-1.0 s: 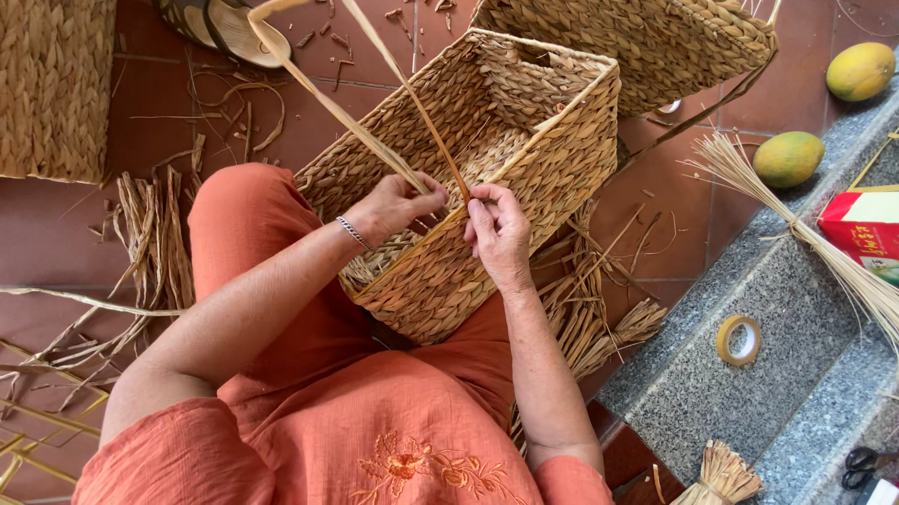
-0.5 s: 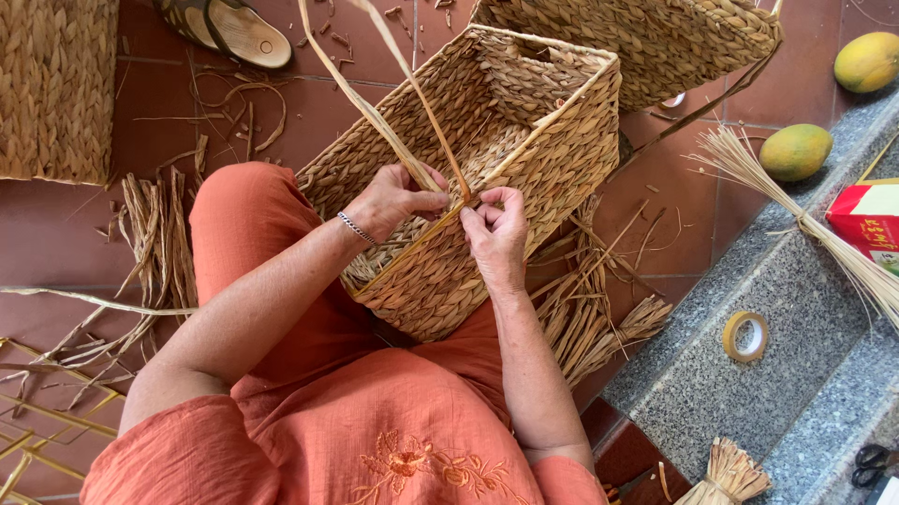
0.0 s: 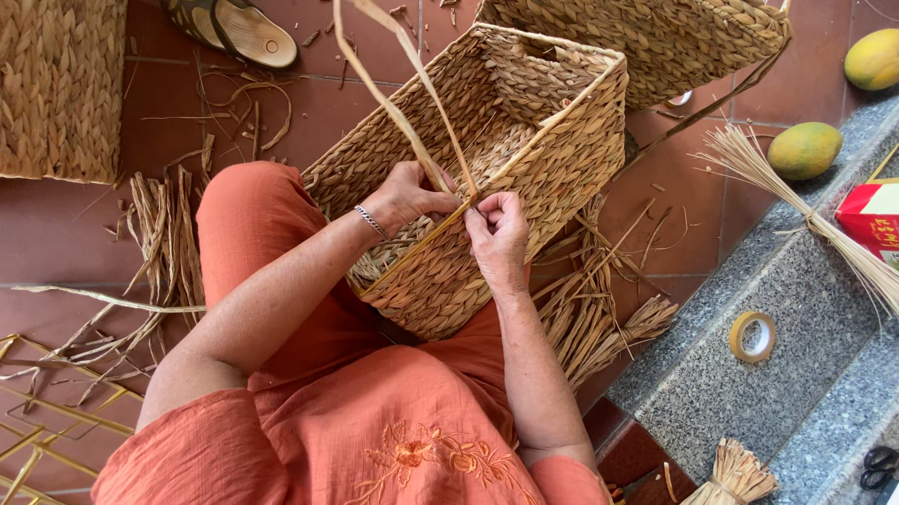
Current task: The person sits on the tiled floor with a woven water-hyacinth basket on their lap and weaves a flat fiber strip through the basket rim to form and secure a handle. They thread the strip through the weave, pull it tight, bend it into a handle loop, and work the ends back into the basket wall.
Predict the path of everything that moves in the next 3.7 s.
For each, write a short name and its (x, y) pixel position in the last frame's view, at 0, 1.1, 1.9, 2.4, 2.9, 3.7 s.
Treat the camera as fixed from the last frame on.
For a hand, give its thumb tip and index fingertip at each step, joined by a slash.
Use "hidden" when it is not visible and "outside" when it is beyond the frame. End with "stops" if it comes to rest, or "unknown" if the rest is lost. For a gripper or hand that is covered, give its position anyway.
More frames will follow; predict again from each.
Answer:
long flat fiber strip: (382, 101) (428, 147) (535, 338) (493, 277) (480, 256) (524, 288)
left hand: (458, 204)/(451, 189) (464, 206)/(465, 196) (456, 212)/(459, 200) (460, 220)/(454, 213) (441, 224)/(445, 216) (466, 249)/(476, 205)
right hand: (468, 211)/(482, 207) (534, 306)/(533, 312) (598, 466)/(603, 471) (521, 310)/(527, 296) (489, 295)/(497, 304) (559, 350)/(565, 339)

